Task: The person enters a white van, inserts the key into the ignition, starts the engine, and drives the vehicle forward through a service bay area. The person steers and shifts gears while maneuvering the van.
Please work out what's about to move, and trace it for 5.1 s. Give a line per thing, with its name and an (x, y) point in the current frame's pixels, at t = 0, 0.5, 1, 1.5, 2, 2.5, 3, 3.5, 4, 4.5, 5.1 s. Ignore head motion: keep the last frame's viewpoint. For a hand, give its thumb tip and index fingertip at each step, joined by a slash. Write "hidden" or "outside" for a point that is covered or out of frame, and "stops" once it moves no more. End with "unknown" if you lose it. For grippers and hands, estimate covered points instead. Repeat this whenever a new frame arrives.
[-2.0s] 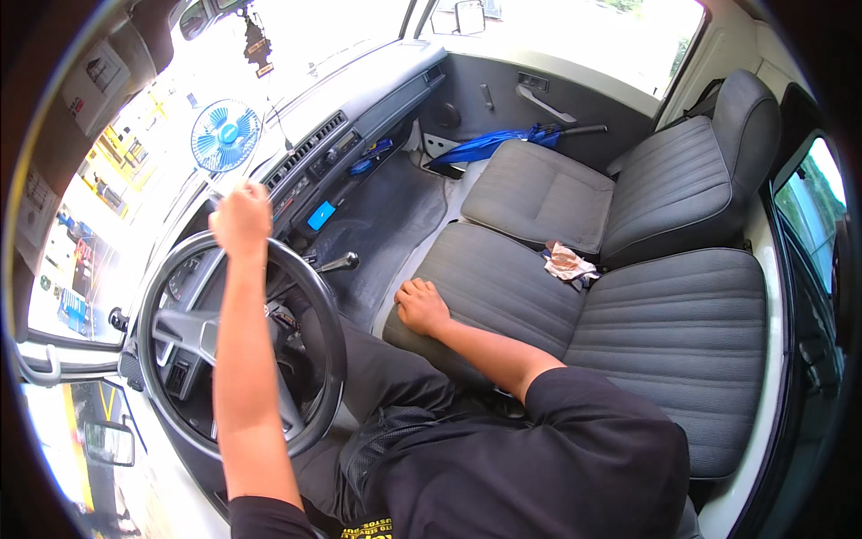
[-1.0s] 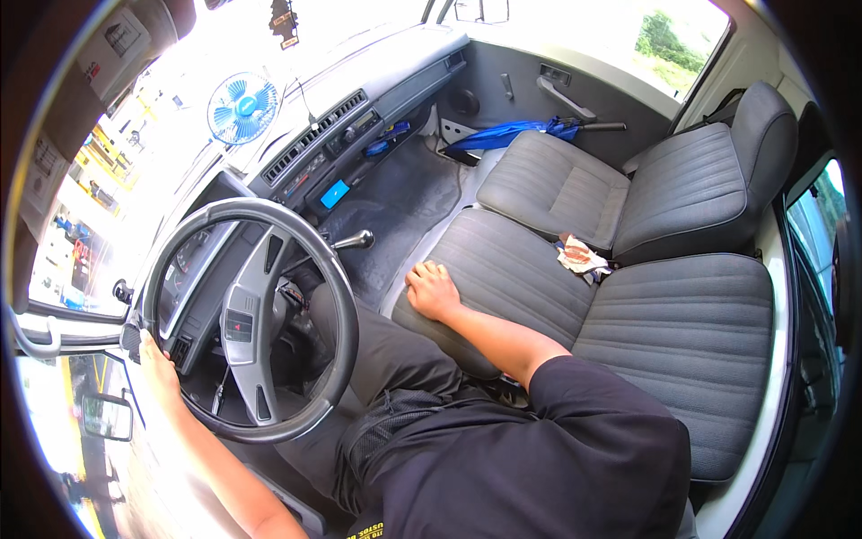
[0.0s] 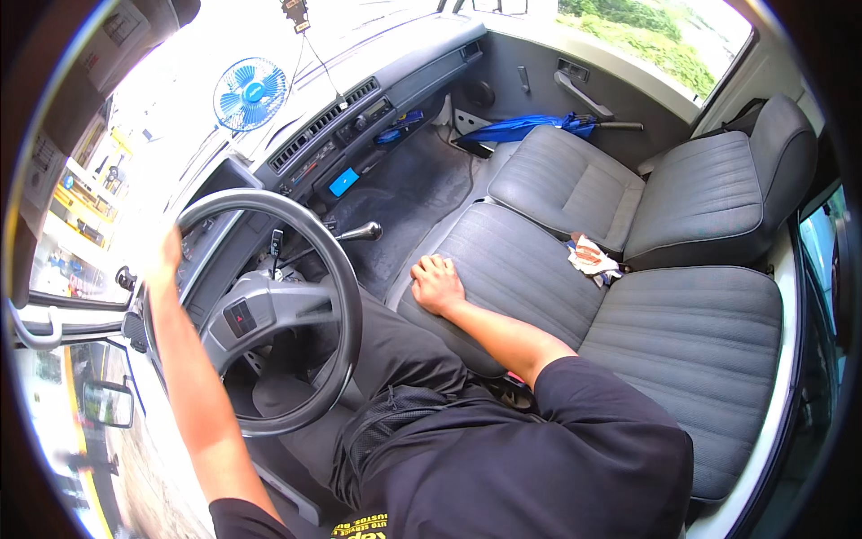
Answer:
black steering wheel: (253, 313) (243, 317) (258, 312) (247, 315) (262, 302) (271, 300) (259, 308) (244, 324) (250, 314) stops
gear shift lever with silver knob: (366, 232) (366, 232) (366, 232) (366, 204) (361, 195) (324, 164) (333, 159) (330, 170) stops
left hand: (170, 221)/(162, 222) (332, 365)/(317, 341) (212, 191)/(207, 202) (352, 379)/(341, 348) (150, 282)/(156, 290) (261, 169)/(259, 172) (396, 328)/(397, 298) (226, 376)/(205, 355) (213, 376)/(197, 354) (214, 377)/(201, 356) (222, 376)/(209, 356)
right hand: (416, 282)/(417, 275) (425, 276)/(425, 270) (365, 217)/(367, 218) (366, 191)/(374, 197) (355, 181)/(360, 191) (323, 145)/(331, 158) (334, 151)/(336, 156) (328, 157)/(332, 167) (323, 166)/(326, 168) (322, 167)/(325, 169) (331, 167)/(333, 168)

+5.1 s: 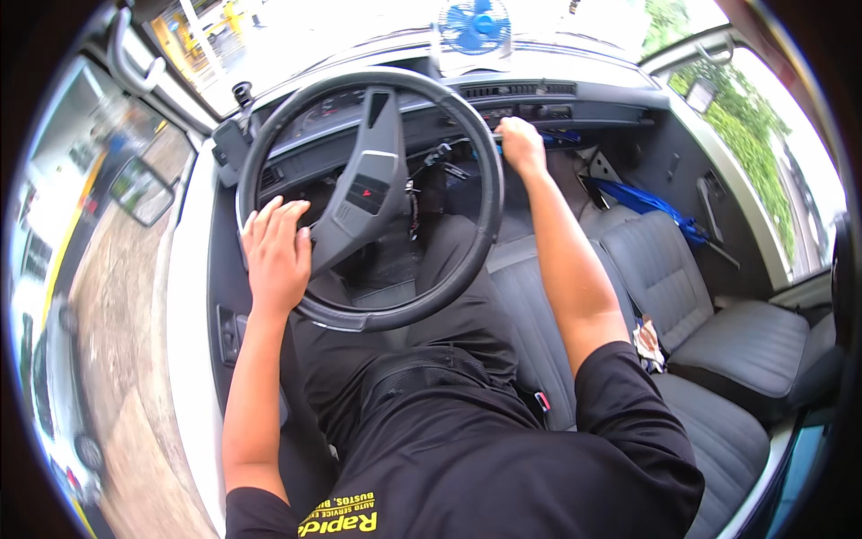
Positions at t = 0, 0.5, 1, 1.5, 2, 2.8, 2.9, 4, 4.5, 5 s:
black steering wheel: (369, 197) (364, 200) (366, 199) (392, 189) (384, 191) (364, 196) (366, 198) stops
gear shift lever with silver knob: (502, 133) (512, 132) (520, 129) (522, 124) (506, 138) stops
left hand: (301, 230)/(303, 204) (323, 240)/(322, 216) (431, 295)/(422, 259) (548, 213)/(540, 209) (357, 61)/(338, 79) (429, 76)/(396, 79) (407, 78)/(378, 77) (278, 282)/(284, 288) (252, 211)/(259, 211) (267, 137)/(277, 137)
right hand: (501, 129)/(500, 131) (513, 122)/(510, 127) (521, 119)/(518, 126) (528, 117)/(518, 130) (559, 134)/(553, 138) (293, 352)/(313, 331) (310, 363)/(330, 342) (450, 113)/(445, 80) (456, 110)/(449, 77) (493, 178)/(507, 149)

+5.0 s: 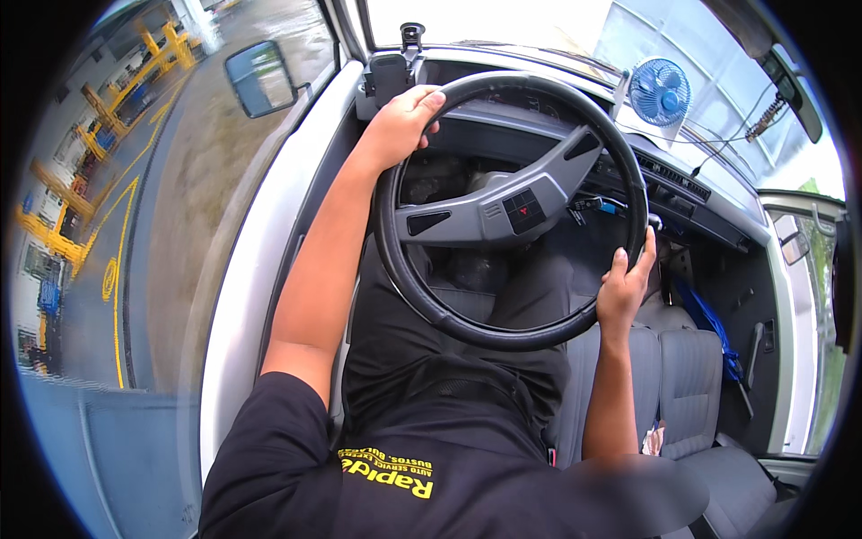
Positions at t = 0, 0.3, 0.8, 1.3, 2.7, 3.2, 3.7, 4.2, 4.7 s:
black steering wheel: (512, 212) (512, 210) (515, 209) (515, 208) (509, 210) (515, 210) (508, 206) (510, 208) (530, 219)
left hand: (440, 95)/(444, 99) (411, 125)/(412, 123) (430, 114)/(431, 110) (449, 95)/(432, 102) (549, 360)/(575, 355) (527, 366)/(550, 325) (603, 345)/(635, 321) (554, 362)/(584, 349) (512, 345)/(555, 336)
right hand: (623, 250)/(643, 229) (632, 214)/(646, 184) (632, 220)/(651, 192) (623, 253)/(649, 226) (634, 314)/(627, 301) (635, 304)/(627, 290) (653, 309)/(646, 296) (675, 270)/(667, 257) (637, 182)/(624, 197)

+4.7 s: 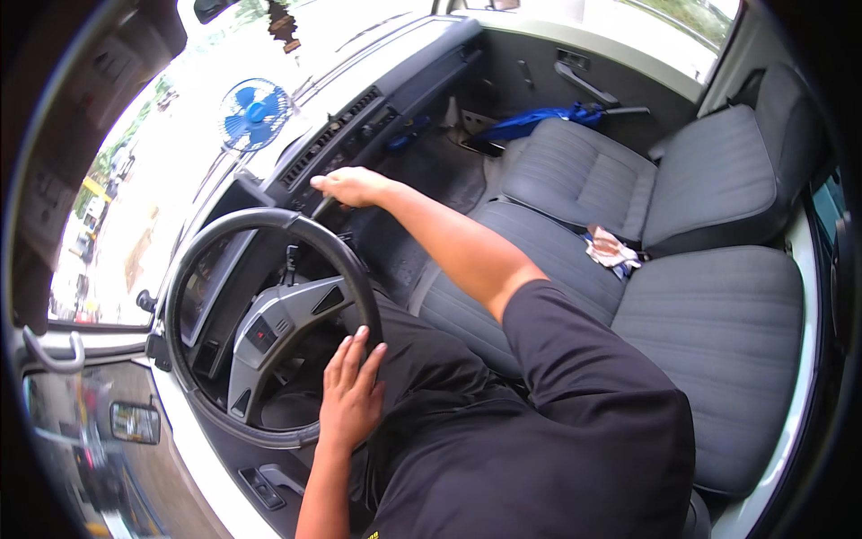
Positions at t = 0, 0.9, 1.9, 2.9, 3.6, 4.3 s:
black steering wheel: (273, 329) (270, 329) (270, 330) (283, 312) (279, 316) (273, 325)
gear shift lever with silver knob: (330, 199) (345, 204) (390, 237) hidden (389, 237) hidden
left hand: (378, 386)/(384, 349) (383, 390)/(366, 353) (380, 389)/(366, 357) (412, 220)/(407, 223) (177, 299)/(197, 320) (321, 413)/(339, 395)
right hand: (311, 182)/(329, 193) (351, 189)/(363, 199) (392, 218)/(393, 229) (378, 223)/(386, 238) (383, 208)/(389, 216) (178, 264)/(198, 232)

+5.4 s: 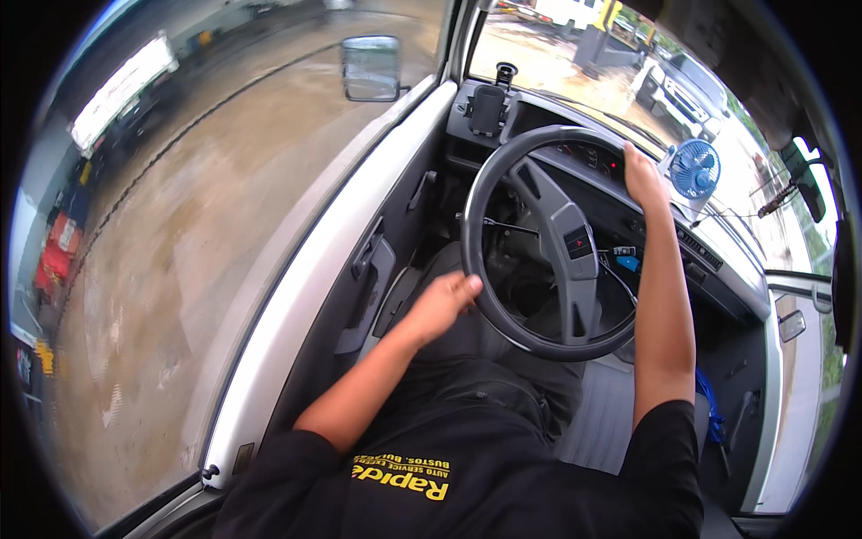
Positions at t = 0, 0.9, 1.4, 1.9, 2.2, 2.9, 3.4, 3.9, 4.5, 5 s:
black steering wheel: (566, 244) (570, 241) (567, 245) (566, 244) (567, 243) (578, 244) (533, 223) (557, 241) (567, 241) (556, 239)
gear shift lever with silver knob: hidden (649, 324) (649, 324) (642, 321) (643, 321) (630, 317) (628, 304) (644, 300) (659, 296) (639, 309)
left hand: (478, 277)/(478, 296) (535, 144)/(521, 130) (507, 154)/(494, 138) (509, 154)/(497, 140) (508, 152)/(496, 139) (640, 321)/(643, 309) (548, 114)/(536, 108) (664, 290)/(656, 285) (574, 368)/(607, 351) (553, 120)/(526, 123)
right hand: (627, 145)/(633, 159) (445, 326)/(464, 315) (666, 315)/(661, 320) (648, 306)/(633, 316) (644, 301)/(634, 315) (632, 292)/(621, 296) (637, 292)/(625, 301) (653, 286)/(649, 288) (650, 278)/(650, 276) (626, 288)/(631, 294)

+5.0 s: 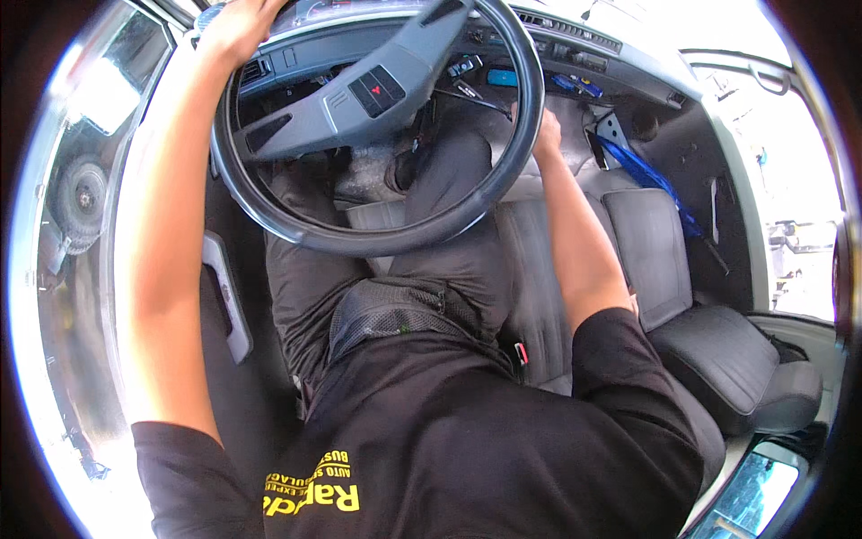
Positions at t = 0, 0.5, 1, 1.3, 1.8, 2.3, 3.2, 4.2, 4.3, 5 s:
black steering wheel: (377, 102) (375, 107) (385, 102) (371, 101) (353, 106) (375, 102) (350, 104) (390, 104) (399, 105) (365, 103)
gear shift lever with silver knob: (539, 125) (522, 142) (502, 123) (499, 120) (504, 126) (516, 134) (493, 121) (488, 118) (488, 118) (498, 123)
left hand: outside/(270, 12) outside (417, 240)/(442, 211) (253, 84)/(252, 43) outside (539, 88)/(515, 80) (236, 70)/(212, 45) (362, 169)/(324, 94) (402, 217)/(375, 134) outside
right hand: (511, 109)/(521, 112) (510, 137)/(513, 132) (507, 111)/(504, 122) (506, 109)/(503, 120) (506, 114)/(505, 126) (507, 115)/(508, 127) (500, 120)/(498, 127) (498, 121)/(494, 127) (497, 121)/(493, 127) (506, 123)/(503, 126)

